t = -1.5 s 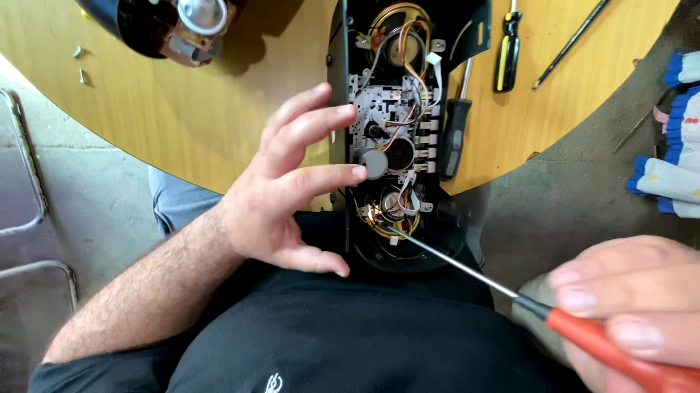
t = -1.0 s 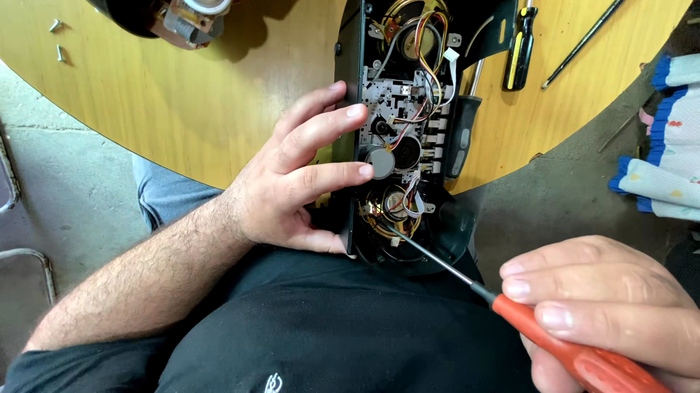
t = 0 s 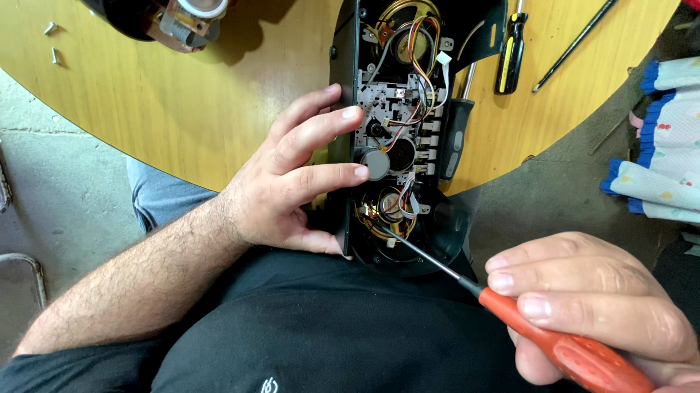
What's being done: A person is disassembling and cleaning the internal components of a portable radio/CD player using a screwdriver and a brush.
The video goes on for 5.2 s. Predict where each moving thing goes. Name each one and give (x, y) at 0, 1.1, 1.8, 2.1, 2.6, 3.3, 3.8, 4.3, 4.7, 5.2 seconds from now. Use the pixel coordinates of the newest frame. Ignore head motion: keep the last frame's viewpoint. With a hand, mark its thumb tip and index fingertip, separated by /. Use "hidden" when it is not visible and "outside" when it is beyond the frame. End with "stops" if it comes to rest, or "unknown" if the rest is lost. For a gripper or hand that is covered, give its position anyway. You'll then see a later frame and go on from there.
red-handled screwdriver: (486, 296) (488, 298) (488, 296) (491, 294) (494, 287) (481, 293) (485, 298) (475, 296) (464, 294) (444, 320)
right hand: (523, 358)/(542, 305) (519, 357)/(538, 305) (526, 354)/(539, 300) (527, 354)/(543, 298) (531, 345)/(576, 290) (511, 355)/(530, 299) (515, 358)/(533, 303) (497, 360)/(521, 304) (493, 360)/(509, 302) (469, 388)/(497, 361)

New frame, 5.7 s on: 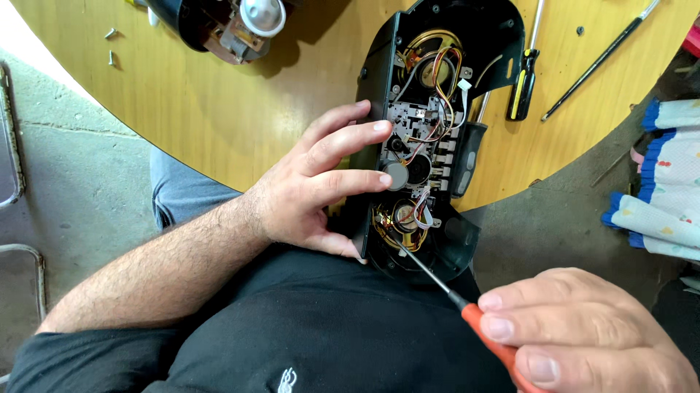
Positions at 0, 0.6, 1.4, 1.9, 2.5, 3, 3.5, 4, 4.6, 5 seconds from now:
red-handled screwdriver: (469, 312) (464, 313) (457, 316) (459, 311) (464, 305) (462, 305) (467, 315) (446, 331) (454, 326) (452, 322)
left hand: (355, 261)/(388, 181) (356, 261)/(388, 181) (358, 262)/(388, 182) (358, 263)/(387, 182) (360, 268)/(388, 181) (394, 156)/(375, 53) (436, 45)/outside (428, 54)/outside stops
right hand: (529, 390)/(531, 359) (503, 392)/(533, 350) (504, 380)/(509, 359) outside/(517, 341) (500, 382)/(516, 335) (510, 392)/(501, 332) outside outside/(476, 386) (470, 392)/(507, 367) outside/(479, 351)

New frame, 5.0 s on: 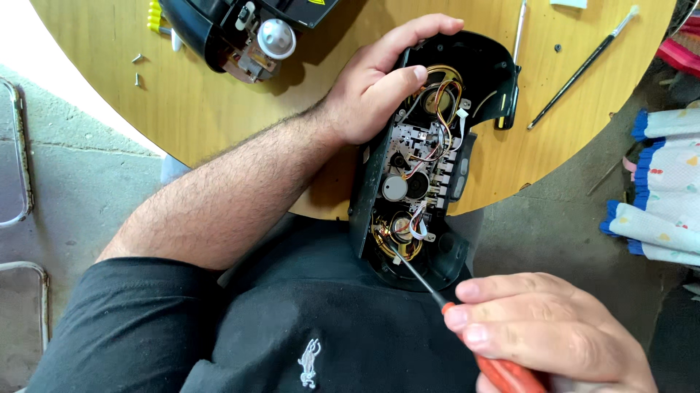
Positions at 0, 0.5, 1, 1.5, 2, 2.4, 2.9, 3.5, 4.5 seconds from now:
red-handled screwdriver: (448, 309) (455, 306) (451, 310) (445, 312) (447, 311) (445, 316) (462, 311) (466, 307) (463, 304)
right hand: (489, 383)/(473, 333) (518, 379)/(496, 331) (465, 390)/(503, 324) (449, 374)/(479, 322) (480, 385)/(480, 337) (443, 382)/(487, 342) (515, 371)/(489, 356) (485, 382)/(516, 328) (487, 373)/(559, 391)

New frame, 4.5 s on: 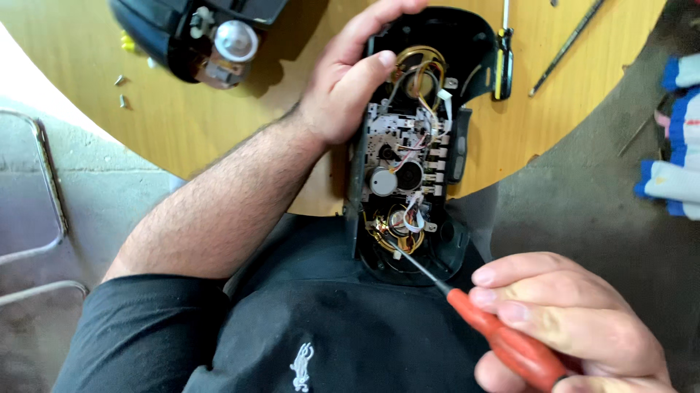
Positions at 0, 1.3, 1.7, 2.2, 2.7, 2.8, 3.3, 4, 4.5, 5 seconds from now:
red-handled screwdriver: (455, 296) (456, 302) (454, 300) (446, 302) (449, 300) (449, 300) (435, 303) (436, 306) (430, 315) (436, 304)
right hand: (488, 364)/(552, 385) (495, 365)/(498, 326) (479, 379)/(509, 313) (527, 386)/(491, 309) (487, 379)/(493, 311) (486, 374)/(479, 321) (486, 375)/outside (461, 385)/(482, 333) (449, 391)/(471, 351) (464, 374)/(496, 357)

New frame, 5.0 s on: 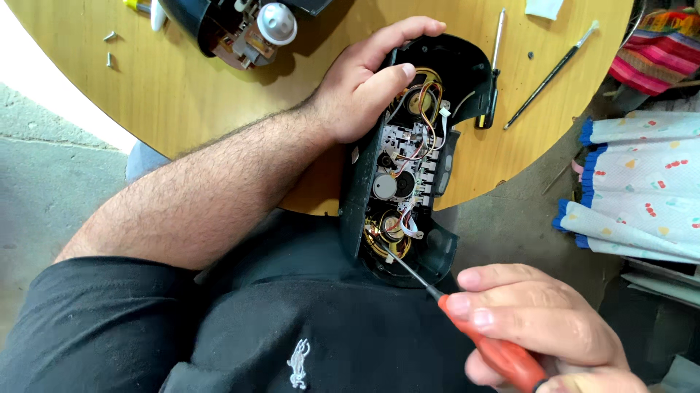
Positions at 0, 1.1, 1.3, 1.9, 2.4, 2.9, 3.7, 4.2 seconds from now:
red-handled screwdriver: (444, 301) (644, 207) (613, 144) (599, 118) (571, 100) (566, 86) (561, 93) (561, 93)
black radio front housing with cassette mechanism: (408, 162) (406, 160) (427, 167) (427, 167) (427, 167) (415, 173) (396, 156) (388, 136)
long black-handled paintbrush: (551, 74) (551, 74) (551, 74) (551, 74) (551, 74) (548, 73) (624, 43) (596, 171)
left hand: (406, 72)/(435, 29) (415, 60)/(431, 8) (441, 163)/(462, 86) outside/(430, 359) (312, 265)/(290, 259) (405, 299)/(370, 281) (353, 288)/(316, 247) (314, 249)/(295, 205)
right hand: (468, 366)/(513, 345) outside (630, 183)/(658, 201) (593, 142)/(604, 158) (539, 125)/(559, 125) (551, 87)/(556, 74) (641, 62)/(623, 42) (618, 174)/(610, 172)

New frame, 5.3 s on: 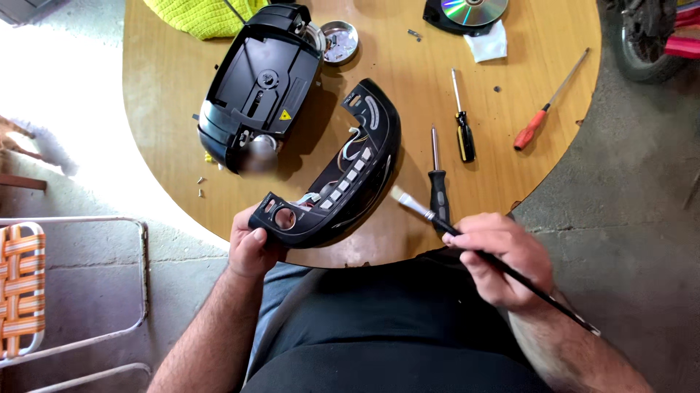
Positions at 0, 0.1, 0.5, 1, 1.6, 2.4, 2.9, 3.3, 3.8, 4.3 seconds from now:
black radio front housing with cassette mechanism: (343, 183) (344, 184) (345, 186) (348, 183) (349, 184) (352, 179) (354, 180) (354, 180) (352, 171) (378, 186)
long black-handled paintbrush: (490, 259) (494, 265) (407, 171) (400, 191) (398, 193) (504, 256) (460, 210) (426, 209) (470, 209) (578, 242)
left hand: (265, 233)/(286, 226) (266, 233)/(287, 220) (268, 232)/(289, 216) (267, 232)/(289, 225) (265, 232)/(288, 223) (260, 209)/(282, 215) (263, 217)/(284, 217) (264, 214)/(283, 217) (247, 187)/(278, 197) (253, 172)/(293, 187)
right hand: (466, 256)/(456, 241) (471, 268)/(454, 246) (373, 209)/(374, 191) (369, 209)/(367, 207) (363, 226)/(367, 218) (513, 291)/(464, 245) (393, 219)/(392, 213) (385, 201)/(383, 204) (414, 199)/(409, 195) (564, 255)/(565, 234)

